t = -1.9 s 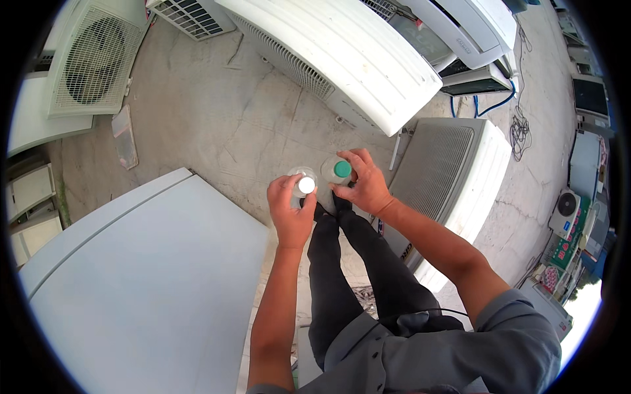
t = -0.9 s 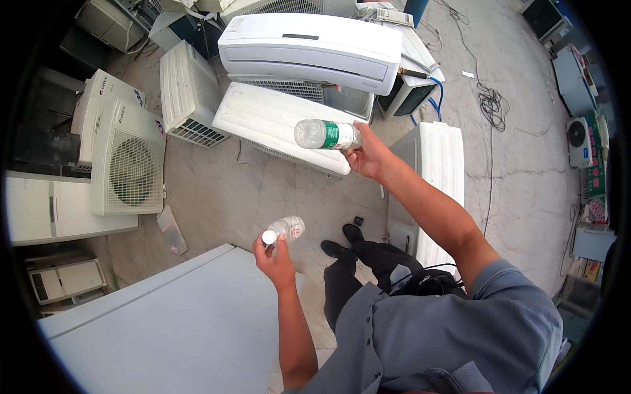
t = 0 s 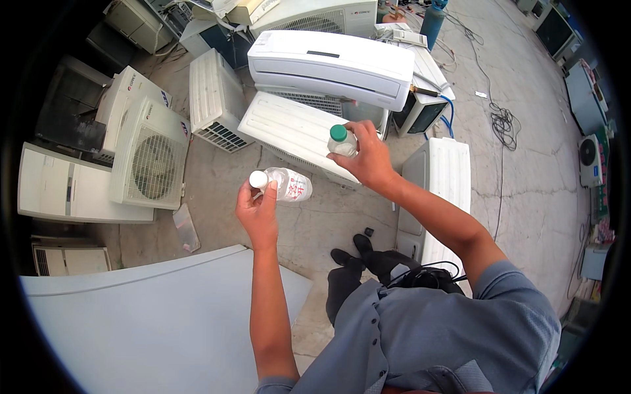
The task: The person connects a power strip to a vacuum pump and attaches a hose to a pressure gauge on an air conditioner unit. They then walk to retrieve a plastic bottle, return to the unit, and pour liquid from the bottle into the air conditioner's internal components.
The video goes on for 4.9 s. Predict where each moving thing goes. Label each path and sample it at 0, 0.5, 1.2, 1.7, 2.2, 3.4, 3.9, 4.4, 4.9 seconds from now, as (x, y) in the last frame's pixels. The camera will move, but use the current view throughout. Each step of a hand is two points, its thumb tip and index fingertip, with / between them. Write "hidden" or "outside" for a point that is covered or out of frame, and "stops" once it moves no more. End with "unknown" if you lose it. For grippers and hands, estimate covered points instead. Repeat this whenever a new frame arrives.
green-capped plastic bottle with green label: (342, 143) (331, 144) (342, 147) (358, 143) (366, 162) (345, 155) stops
white-capped plastic bottle with white label and red characters: (285, 184) (286, 178) (255, 154) (221, 139) (250, 171) (310, 295) (338, 342) (345, 350) (356, 332)
left hand: (272, 183)/(261, 174) (287, 180)/(272, 167) (223, 147)/(222, 141) (174, 139)/(182, 134) (225, 163)/(226, 164) (323, 294)/(304, 280) (351, 331)/(330, 314) (359, 338)/(344, 320) (365, 341)/(367, 332)
right hand: (334, 157)/(348, 129) (327, 161)/(336, 131) (338, 153)/(349, 121) (354, 146)/(367, 117) (357, 160)/(361, 141) (316, 295)/(316, 283) (344, 364)/(358, 361) (350, 370)/(358, 375) (353, 337)/(354, 317)

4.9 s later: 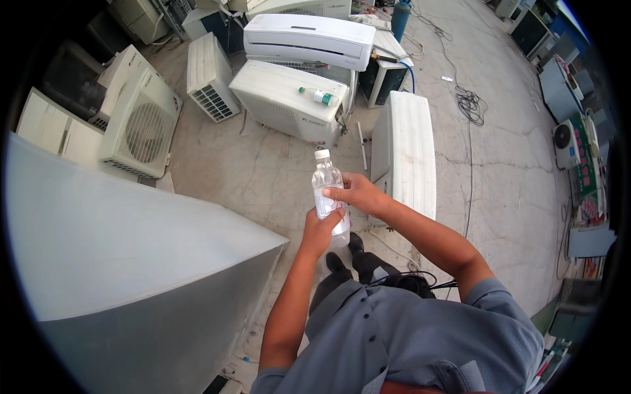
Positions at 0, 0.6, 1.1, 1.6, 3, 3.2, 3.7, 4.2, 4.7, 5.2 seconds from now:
white-capped plastic bottle with white label and red characters: (330, 198) (325, 213) (302, 270) (302, 337) outside outside outside outside outside outside
left hand: (341, 210)/(342, 207) (336, 222)/(339, 217) (322, 278)/(301, 270) (318, 339)/(302, 341) outside outside outside outside outside (188, 393)/outside
right hand: (326, 189)/(326, 183) (318, 207)/(323, 196) (298, 269)/(294, 254) (313, 338)/(309, 329) (241, 352)/(248, 346) (251, 348)/(256, 344) (244, 369)/(251, 367) (212, 357)/(217, 358) (157, 327)/(159, 326) (159, 342)/(161, 339)

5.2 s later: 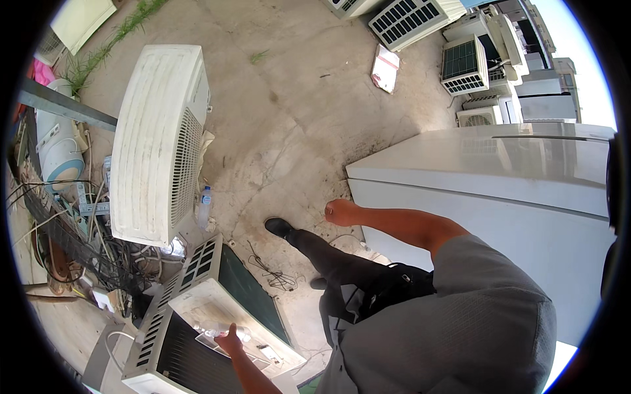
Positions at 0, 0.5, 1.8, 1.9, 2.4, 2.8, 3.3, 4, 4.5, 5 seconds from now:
white-capped plastic bottle with white label and red characters: (221, 333) (221, 319) (219, 313) (222, 318) (239, 346) (259, 351) (259, 351) hidden hidden hidden
blue-capped plastic bottle with blue label: (204, 208) (204, 208) (190, 286) (200, 319) (229, 339) (217, 324) (256, 368) hidden hidden hidden
white-capped plastic bottle with red and white label: hidden hidden hidden hidden hidden hidden (376, 327) (376, 327) (385, 324) (445, 327)
left hand: (233, 324)/(221, 331) (241, 318)/(225, 328) (239, 315)/(221, 324) (240, 317)/(224, 326) (253, 339)/(247, 345) (333, 329)/(333, 325) (411, 305)/(410, 300) (388, 323)/(392, 320) (388, 323)/(389, 320) (456, 323)/(456, 323)
right hand: (328, 218)/(331, 216) (321, 189)/(327, 185) (205, 253)/(201, 253) (208, 284)/(201, 280) (251, 315)/(240, 318) (229, 303)/(225, 303) (291, 342)/(288, 338) (310, 360)/(309, 359) (317, 376)/(314, 375) (441, 333)/(445, 333)

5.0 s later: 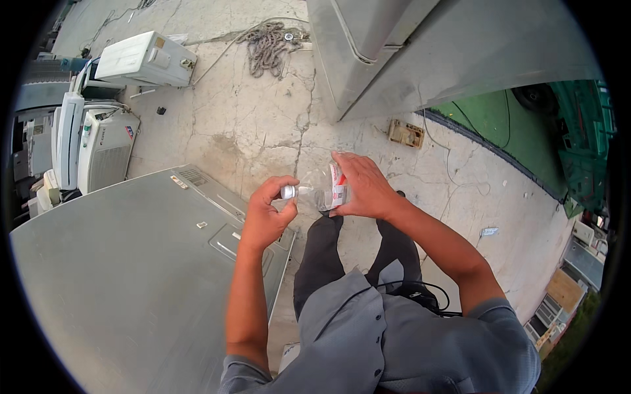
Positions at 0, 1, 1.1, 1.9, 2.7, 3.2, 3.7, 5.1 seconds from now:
white-capped plastic bottle with red and white label: (320, 187) (124, 54) (124, 41) outside hidden hidden hidden hidden
left hand: (292, 199)/(292, 180) (123, 42)/(115, 33) (123, 32)/(115, 26) outside (140, 26)/(143, 29) (107, 25)/(109, 28) (112, 22)/(114, 21) (79, 45)/(80, 47)
right hand: (338, 205)/(340, 154) (129, 69)/(133, 44) (129, 52)/(129, 31) unknown

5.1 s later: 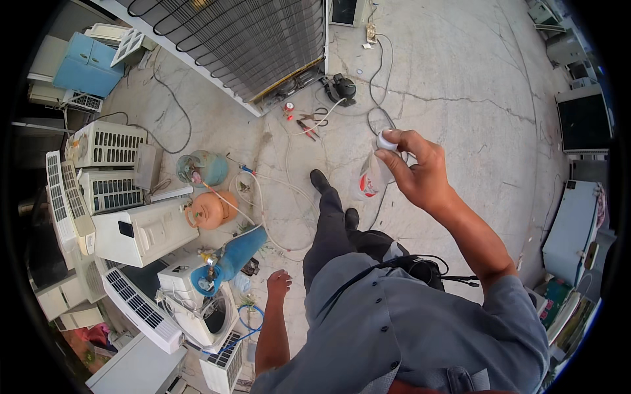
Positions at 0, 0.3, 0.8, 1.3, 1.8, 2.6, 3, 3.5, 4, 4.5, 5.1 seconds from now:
white-capped plastic bottle with red and white label: (375, 171) (358, 93) (326, 91) (315, 96) (324, 100) (325, 96) (325, 97) (324, 96) (325, 97) (334, 83) (349, 71)
left hand: (285, 275)/(283, 272) (307, 180)/(293, 166) (338, 104)/(323, 86) (312, 99)/(310, 94) (324, 87)/(322, 88) (320, 82)/(322, 83) (321, 82)/(322, 83) (314, 82)/(317, 81) stops
right hand: (392, 146)/(400, 132) (368, 95)/(372, 79) (327, 91)/(324, 74) (316, 99)/(315, 88) (322, 100)/(325, 99) (324, 101)/(326, 102) (324, 102)/(326, 103) (323, 101)/(325, 102) (326, 103)/(328, 104) (331, 91)/(333, 87) (342, 76)/(346, 72)

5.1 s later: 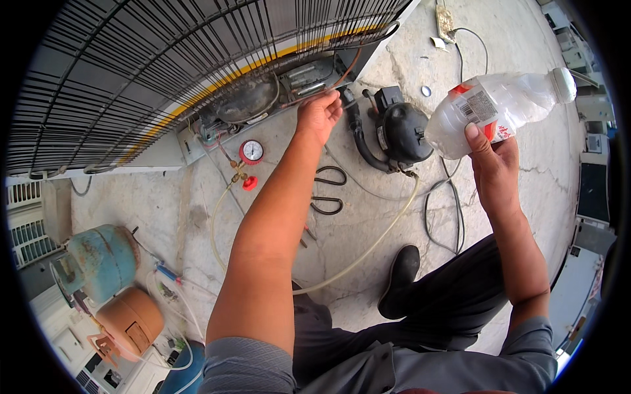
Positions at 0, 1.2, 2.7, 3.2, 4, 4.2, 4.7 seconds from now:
white-capped plastic bottle with red and white label: (493, 111) (509, 119) (519, 135) (518, 137) (528, 137) stops
left hand: (333, 92)/(332, 90) (322, 83)/(331, 86) (316, 82)/(324, 86) (317, 83)/(324, 86) (352, 39)/(354, 38) (351, 38)/(351, 37) (353, 31)/(353, 27)
right hand: (472, 126)/(467, 104) (490, 135)/(481, 104) (519, 149)/(506, 118) (523, 151)/(511, 126) (530, 152)/(516, 124) (531, 153)/(518, 122) (536, 147)/(518, 120)

